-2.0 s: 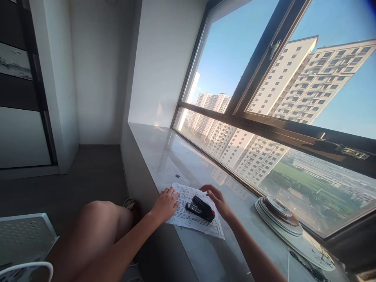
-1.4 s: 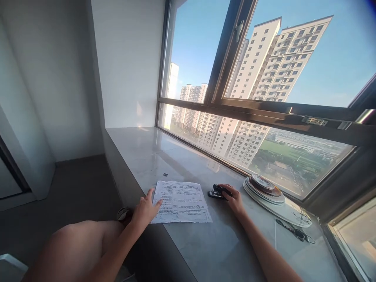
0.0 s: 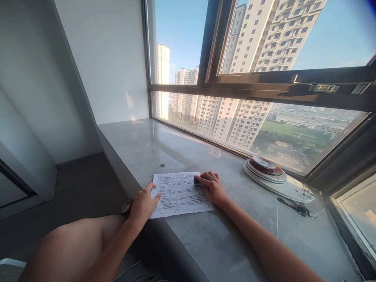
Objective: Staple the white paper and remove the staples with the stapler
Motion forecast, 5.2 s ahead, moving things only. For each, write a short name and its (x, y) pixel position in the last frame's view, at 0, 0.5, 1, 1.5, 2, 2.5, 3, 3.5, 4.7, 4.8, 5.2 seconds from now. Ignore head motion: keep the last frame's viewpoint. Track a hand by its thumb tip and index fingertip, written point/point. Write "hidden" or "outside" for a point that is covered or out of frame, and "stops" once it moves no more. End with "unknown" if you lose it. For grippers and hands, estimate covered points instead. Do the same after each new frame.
black stapler with red button: (202, 181) (201, 181) (201, 182) (200, 182) (199, 182) (218, 173) (181, 188) (181, 190) (183, 189) (184, 189) (177, 193)
left hand: (159, 192)/(156, 189) (158, 193)/(155, 190) (159, 193)/(155, 189) (159, 193)/(155, 190) (159, 194)/(155, 189) (160, 192)/(157, 187) (164, 189)/(167, 181) (163, 183)/(166, 181) (159, 177)/(158, 174) (166, 180)/(164, 178) (175, 191)/(172, 187)
right hand: (201, 182)/(193, 175) (202, 182)/(193, 176) (202, 182)/(193, 177) (202, 182)/(193, 177) (202, 185)/(190, 179) (220, 175)/(218, 167) (183, 190)/(180, 181) (190, 182)/(183, 179) (184, 194)/(184, 185) (182, 193)/(183, 180) (177, 193)/(174, 193)

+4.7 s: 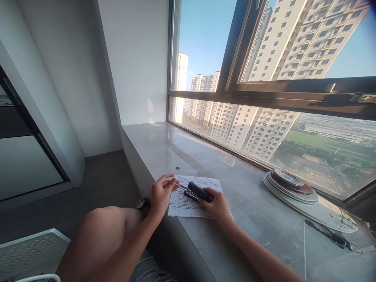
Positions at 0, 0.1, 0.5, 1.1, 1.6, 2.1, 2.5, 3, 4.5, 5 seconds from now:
black stapler with red button: (198, 193) (199, 193) (194, 196) (194, 196) (194, 196) (194, 196) (195, 194) (196, 196) (199, 199) (202, 201)
small strip of staples: (177, 168) (177, 168) (177, 168) (177, 168) (176, 166) (171, 176) (178, 184) (180, 191) hidden hidden
small strip of staples: hidden hidden (188, 195) (203, 169) stops
left hand: (177, 178)/(175, 176) (184, 182)/(181, 180) (192, 194)/(188, 190) (169, 174)/(170, 183) (171, 177)/(169, 180) (174, 179)/(173, 177) (178, 188)/(180, 184) (178, 190)/(182, 189) (180, 196)/(184, 194) (181, 200)/(185, 192)
right hand: (199, 198)/(199, 189) (197, 197)/(199, 184) (194, 196)/(191, 195) (199, 169)/(200, 169) (175, 169)/(174, 168) (167, 176)/(171, 173) (195, 189)/(198, 182) (196, 199)/(194, 191) (197, 202)/(194, 194) (199, 205)/(195, 197)

